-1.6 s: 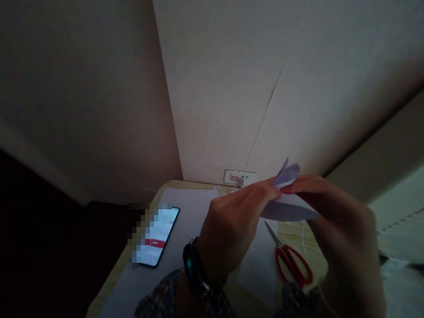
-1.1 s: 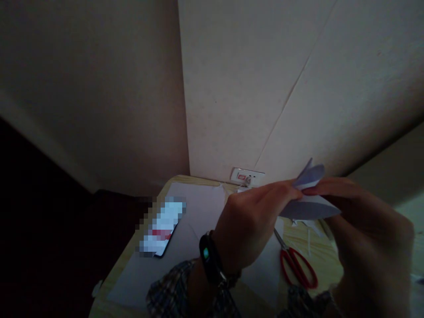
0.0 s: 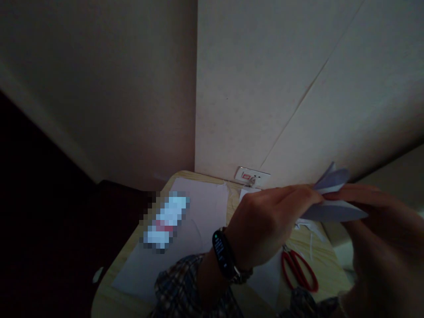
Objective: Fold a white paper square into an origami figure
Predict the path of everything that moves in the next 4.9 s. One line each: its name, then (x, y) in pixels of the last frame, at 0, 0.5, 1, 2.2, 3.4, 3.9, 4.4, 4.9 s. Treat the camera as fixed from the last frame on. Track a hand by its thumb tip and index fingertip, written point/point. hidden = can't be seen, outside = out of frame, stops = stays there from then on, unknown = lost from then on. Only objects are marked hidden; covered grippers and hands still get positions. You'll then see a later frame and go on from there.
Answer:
white creased origami paper: (330, 200) (329, 201) (293, 202) (296, 203) (288, 213) (281, 221) (286, 228) (309, 219)
left hand: (303, 198)/(326, 202) (294, 196)/(321, 201) (268, 189)/(296, 175) (274, 192)/(302, 189) (283, 193)/(281, 180) (272, 196)/(279, 182) (283, 202)/(295, 189) unknown
right hand: (325, 203)/(330, 197) (325, 204)/(320, 200) (360, 197)/(293, 198) (306, 213)/(294, 194) (314, 206)/(314, 174) (311, 219)/(308, 220) (306, 231)/(287, 232) (326, 207)/(318, 213)

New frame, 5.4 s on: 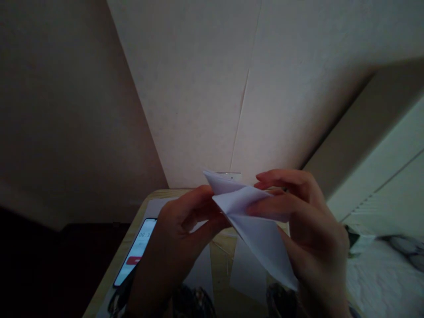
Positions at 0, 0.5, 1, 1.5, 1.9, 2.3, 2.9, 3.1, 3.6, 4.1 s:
white creased origami paper: (245, 216) (248, 226) (249, 225) (243, 224) (239, 220) (237, 211) (240, 216) (243, 208) (238, 193) (242, 192)
left hand: (240, 213)/(241, 197) (241, 220)/(254, 209) (241, 223)/(250, 202) (238, 226)/(246, 220) (233, 223)/(240, 222) (224, 211)/(234, 203) (222, 199)/(235, 199) (231, 204)/(230, 178) (238, 216)/(232, 173) (210, 192)/(215, 211)
right hand: (251, 213)/(248, 217) (257, 225)/(239, 230) (250, 227)/(245, 229) (244, 219)/(249, 223) (248, 214)/(250, 201) (243, 211)/(242, 215) (240, 208)/(240, 205) (247, 201)/(253, 207) (251, 192)/(258, 173) (268, 185)/(262, 193)

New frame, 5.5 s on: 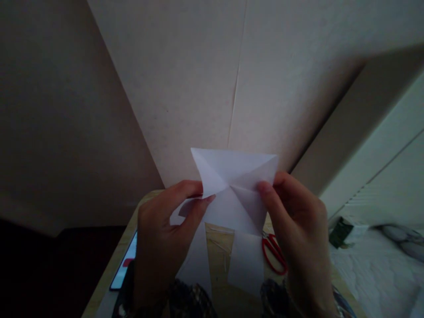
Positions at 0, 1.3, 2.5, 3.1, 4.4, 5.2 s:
white creased origami paper: (231, 187) (234, 196) (231, 190) (227, 191) (224, 206) (237, 229)
left hand: (204, 195)/(210, 200) (214, 197)/(224, 203) (236, 210)/(205, 159) (213, 187)/(196, 154) (209, 191)/(191, 147) (230, 207)/(229, 167)
right hand: (256, 182)/(254, 196) (239, 191)/(235, 201) (243, 194)/(233, 198) (244, 203)/(259, 164) (253, 221)/(226, 196) (245, 213)/(246, 188)

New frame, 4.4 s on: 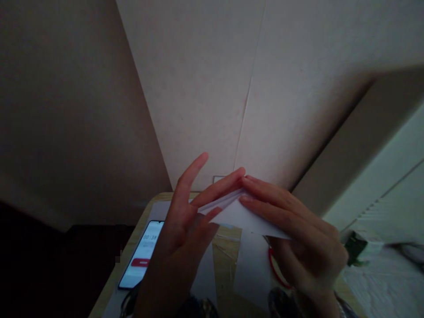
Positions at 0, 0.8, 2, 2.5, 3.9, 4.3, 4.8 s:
white creased origami paper: (238, 212) (252, 235) (258, 236) (254, 241) (244, 249) (243, 249) (249, 253)
left hand: (225, 197)/(207, 155) (244, 214)/(249, 178) (240, 224)/(262, 220) (243, 225)/(256, 216) (243, 230)/(254, 230) (243, 227)/(256, 235) (244, 224)/(257, 235)
right hand: (265, 228)/(241, 203) (257, 220)/(258, 196) (265, 219)/(276, 224) (266, 224)/(274, 228) (249, 228)/(255, 234) (246, 225)/(253, 233) (251, 223)/(255, 233)

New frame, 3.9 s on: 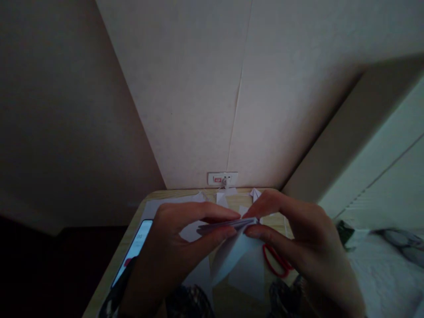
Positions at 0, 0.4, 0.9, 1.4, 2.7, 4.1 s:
white creased origami paper: (235, 242) (234, 242) (240, 246) (233, 223) (235, 203) (231, 197)
left hand: (234, 223)/(245, 223) (234, 220)/(247, 227) (235, 217)/(248, 228) (222, 199)/(233, 201) (213, 218)/(230, 192) (225, 195)/(224, 182)
right hand: (239, 220)/(246, 226) (237, 218)/(244, 226) (241, 216)/(245, 225) (237, 241)/(242, 193) (248, 210)/(241, 190) (251, 187)/(260, 207)

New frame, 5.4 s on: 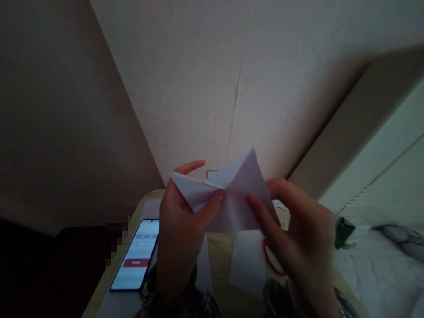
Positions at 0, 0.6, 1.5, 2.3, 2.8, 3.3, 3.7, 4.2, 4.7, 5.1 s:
white creased origami paper: (228, 193) (206, 194) (204, 188) (208, 193) (227, 204) (217, 188) (228, 189) (236, 188) (244, 194) (245, 186)
left hand: (227, 190)/(203, 167) (216, 179)/(185, 162) (203, 180)/(208, 167) (185, 175)/(205, 166) (221, 186)/(249, 184) (193, 168)/(206, 158) (211, 175)/(220, 164) (242, 192)/(239, 175) (232, 189)/(237, 194) (231, 185)/(237, 176)
right hand: (246, 196)/(249, 215) (231, 222)/(215, 195) (221, 212)/(214, 179) (216, 221)/(197, 189) (247, 197)/(245, 200) (246, 207)/(229, 174) (247, 192)/(230, 182) (257, 183)/(238, 175) (260, 178)/(242, 175) (260, 181)/(256, 164)

